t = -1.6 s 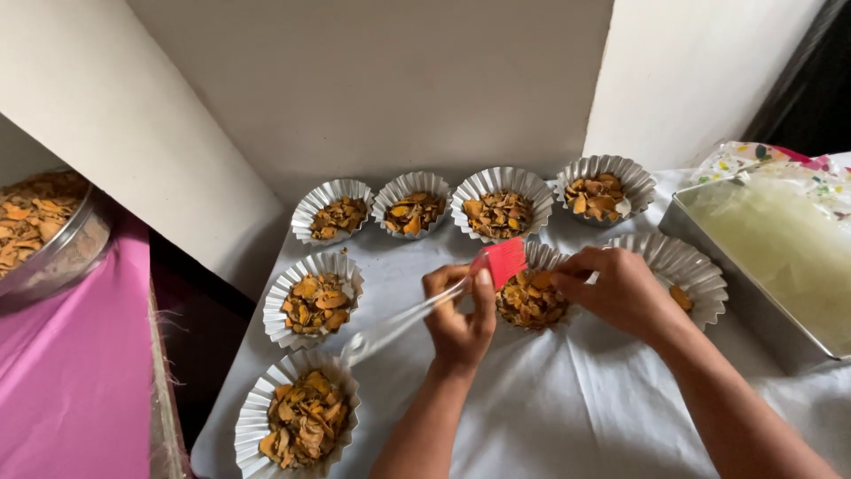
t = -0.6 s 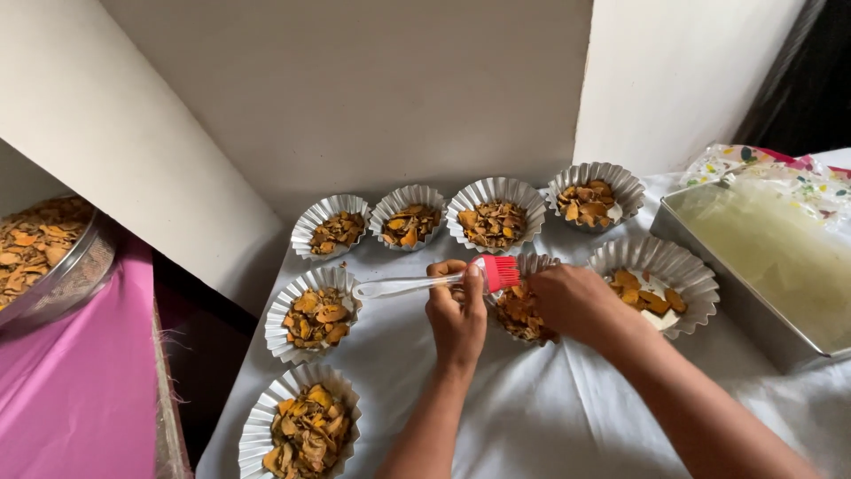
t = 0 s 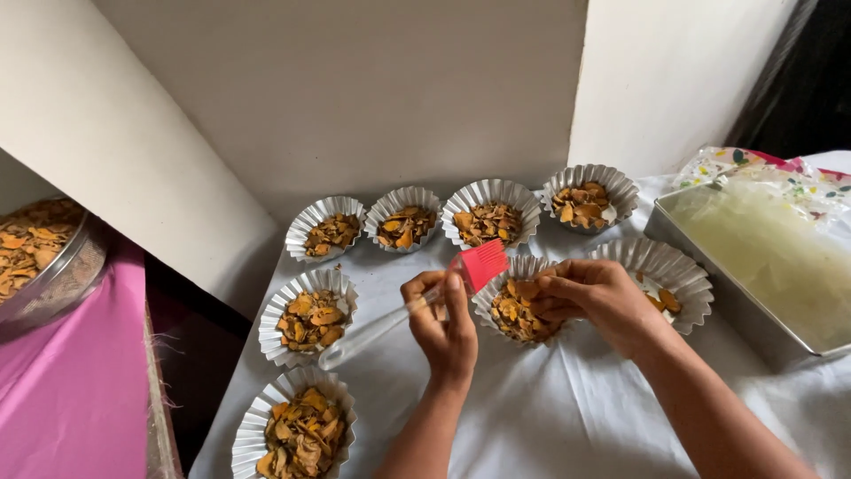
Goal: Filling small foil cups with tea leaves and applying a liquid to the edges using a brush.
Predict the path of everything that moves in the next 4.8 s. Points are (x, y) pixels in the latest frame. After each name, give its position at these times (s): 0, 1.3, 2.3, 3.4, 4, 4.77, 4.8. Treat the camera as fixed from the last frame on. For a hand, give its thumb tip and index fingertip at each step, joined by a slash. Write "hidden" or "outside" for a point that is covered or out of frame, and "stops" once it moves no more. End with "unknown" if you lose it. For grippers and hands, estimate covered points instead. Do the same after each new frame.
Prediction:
red silicone brush with clear handle: (422, 302) (436, 291) (445, 307) (428, 294) (433, 305) (433, 291) (433, 291)
left hand: (457, 280)/(449, 281) (474, 275)/(466, 275) (485, 287)/(479, 285) (465, 276)/(456, 272) (477, 284)/(467, 277) (474, 279)/(468, 279) (472, 279)/(466, 278)
right hand: (538, 281)/(534, 286) (518, 327)/(524, 326) (529, 272)/(522, 269) (517, 320)/(511, 320) (532, 298)/(535, 291) (545, 306)/(546, 302) (538, 314)/(539, 309)

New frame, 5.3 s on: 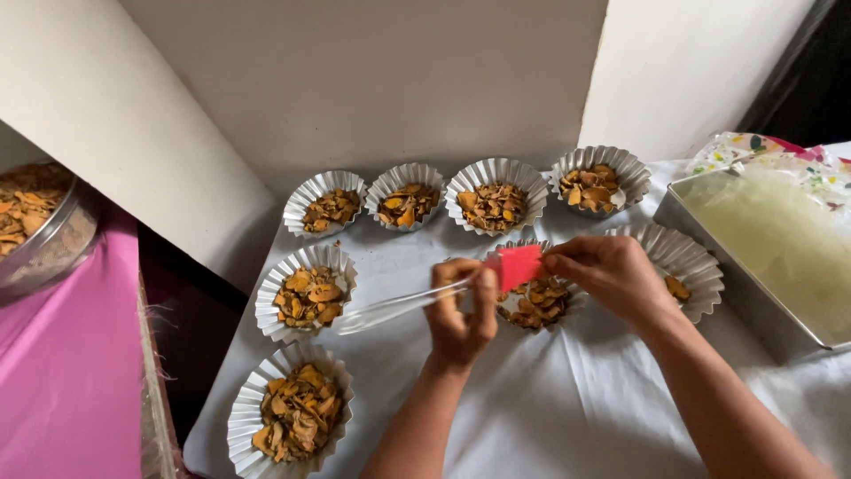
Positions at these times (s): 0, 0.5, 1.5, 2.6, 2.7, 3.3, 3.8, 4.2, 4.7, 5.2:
red silicone brush with clear handle: (443, 293) (446, 277) (458, 295) (441, 277) (441, 277) (462, 275) (451, 279) (431, 279) (425, 290) (468, 291)
dried orange-brown slice: hidden hidden hidden hidden hidden (556, 262) (623, 271) hidden hidden hidden
dried orange-brown slice: hidden hidden hidden hidden hidden hidden hidden hidden (528, 269) (595, 228)
left hand: (487, 272)/(481, 269) (487, 269)/(481, 267) (507, 282)/(501, 276) (484, 261)/(479, 259) (483, 262)/(477, 260) (501, 271)/(496, 271) (491, 274)/(489, 270) (471, 264)/(470, 264) (464, 267)/(454, 256) (506, 283)/(509, 269)
right hand: (549, 259)/(544, 258) (626, 270)/(635, 277) (551, 268)/(546, 262) (528, 312)/(539, 308) (531, 304)/(545, 304) (564, 261)/(564, 255) (633, 275)/(636, 274) (541, 308)/(529, 295) (526, 276)/(525, 271) (597, 244)/(595, 241)

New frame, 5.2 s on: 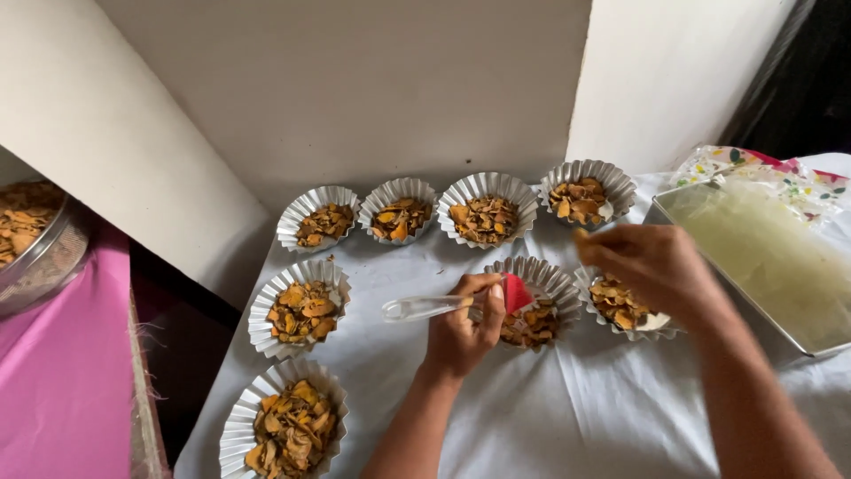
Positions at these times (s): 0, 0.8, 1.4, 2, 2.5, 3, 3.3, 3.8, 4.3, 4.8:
red silicone brush with clear handle: (459, 302) (445, 295) (436, 311) (444, 297) (430, 293) (459, 299) (447, 293) (428, 289) (428, 291) (442, 298)
left hand: (496, 294)/(499, 280) (484, 281)/(488, 271) (477, 289)/(475, 272) (481, 288)/(481, 278) (465, 272)/(469, 266) (501, 291)/(503, 286) (486, 287)/(487, 281) (464, 271)/(466, 265) (466, 270)/(467, 265) (483, 287)/(485, 283)
right hand: (584, 254)/(583, 250) (529, 319)/(539, 319) (537, 265)/(535, 269) (598, 259)/(601, 268) (522, 316)/(524, 310) (542, 269)/(536, 264) (621, 285)/(630, 287) (506, 341)/(493, 322) (539, 294)/(534, 288) (546, 284)/(536, 275)

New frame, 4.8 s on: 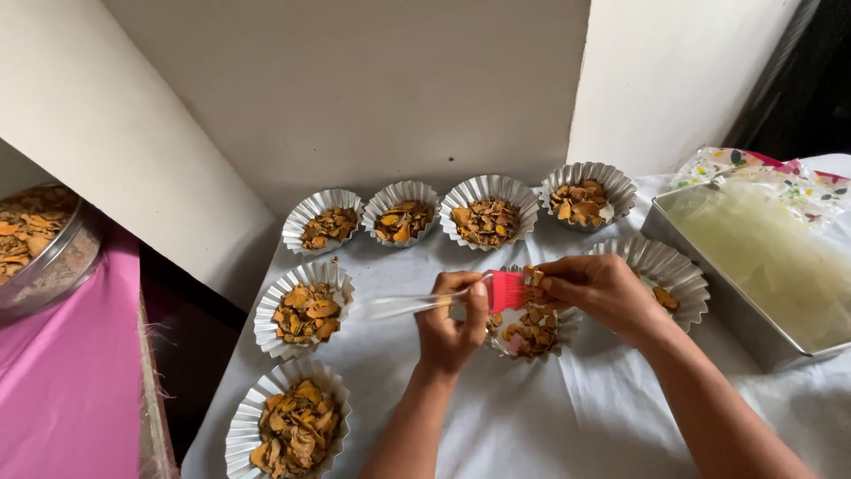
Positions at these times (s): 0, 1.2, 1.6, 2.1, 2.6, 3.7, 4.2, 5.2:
red silicone brush with clear handle: (441, 299) (449, 277) (448, 278) (431, 290) (434, 308) (479, 290) (433, 275) (415, 293)
left hand: (482, 288)/(484, 284) (479, 280)/(479, 277) (479, 281)/(477, 279) (468, 275)/(467, 269) (478, 291)/(481, 284) (516, 295)/(513, 290) (465, 265)/(465, 263) (457, 280)/(459, 277)
right hand: (545, 285)/(536, 276) (524, 341)/(530, 325) (528, 331)/(529, 326) (527, 278)/(527, 267) (534, 270)/(533, 258) (569, 271)/(573, 262) (511, 321)/(509, 297) (561, 270)/(558, 268)

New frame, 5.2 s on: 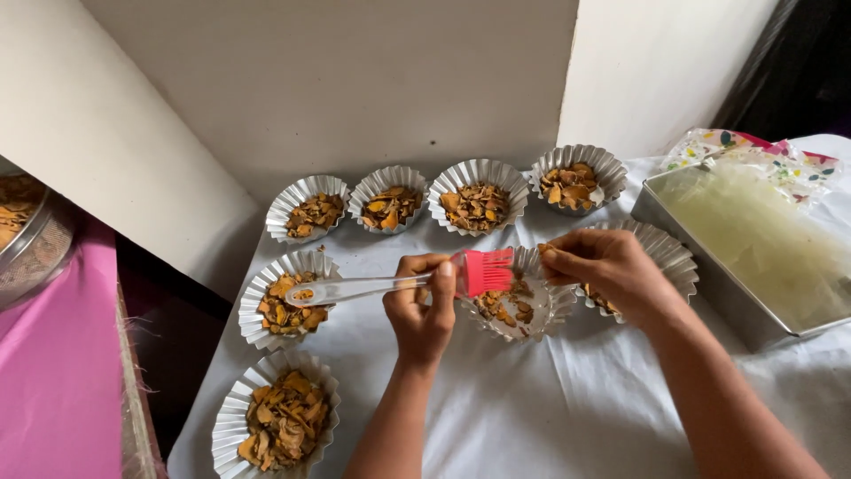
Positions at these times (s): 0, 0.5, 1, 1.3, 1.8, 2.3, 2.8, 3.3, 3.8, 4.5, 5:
red silicone brush with clear handle: (403, 282) (415, 273) (415, 277) (412, 277) (426, 274) (427, 271) (428, 268) (427, 267) (394, 292) (474, 280) (467, 276)
left hand: (445, 268)/(448, 265) (452, 261)/(453, 256) (451, 256)/(448, 251) (449, 261)/(448, 256) (464, 266)/(465, 268) (462, 267)/(462, 266) (462, 259)/(462, 250) (456, 257)/(457, 250) (423, 264)/(431, 259) (501, 284)/(507, 286) (497, 278)/(498, 279)
right hand: (550, 256)/(547, 255) (599, 263)/(591, 275) (513, 299)/(512, 297) (522, 281)/(514, 273) (541, 257)/(537, 251) (617, 265)/(614, 273) (521, 313)/(510, 285) (502, 306)/(500, 298) (506, 262)/(506, 262) (599, 254)/(598, 255) (617, 249)/(615, 260)

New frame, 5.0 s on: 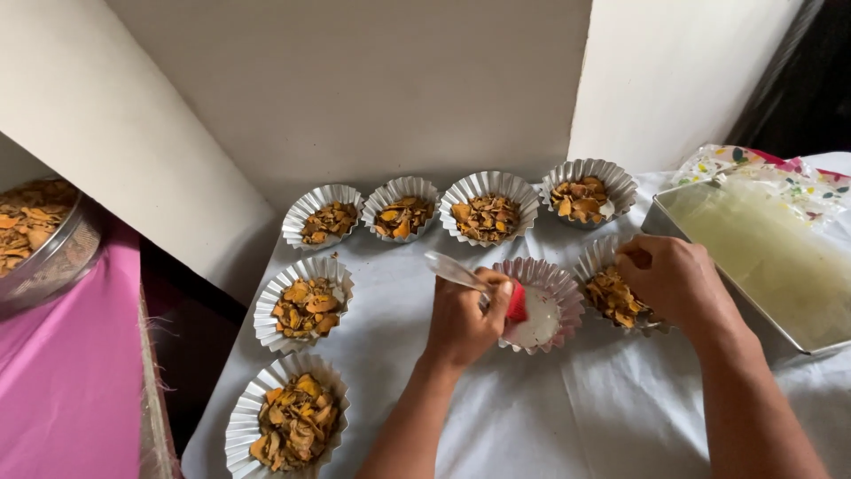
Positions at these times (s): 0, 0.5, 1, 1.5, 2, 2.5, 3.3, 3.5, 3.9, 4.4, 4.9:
red silicone brush with clear handle: (477, 283) (440, 275) (422, 271) (413, 272) (414, 287) (458, 280) (484, 282) (459, 273) (457, 274) (430, 267) (413, 267)
left hand: (508, 286)/(509, 287) (470, 268)/(473, 265) (445, 260)/(450, 262) (445, 257)/(445, 253) (450, 268)/(452, 266) (488, 280)/(494, 287) (520, 287)/(520, 286) (494, 276)/(497, 280) (492, 278)/(488, 285) (450, 257)/(459, 263) (440, 254)/(449, 257)
right hand: (628, 261)/(626, 271) (592, 252)/(588, 250) (503, 315)/(503, 295) (521, 284)/(520, 275) (530, 272)/(521, 269) (625, 260)/(618, 254) (617, 248)/(609, 237) (610, 247)/(602, 238) (567, 259)/(571, 244) (496, 302)/(508, 292) (516, 295)/(514, 293)

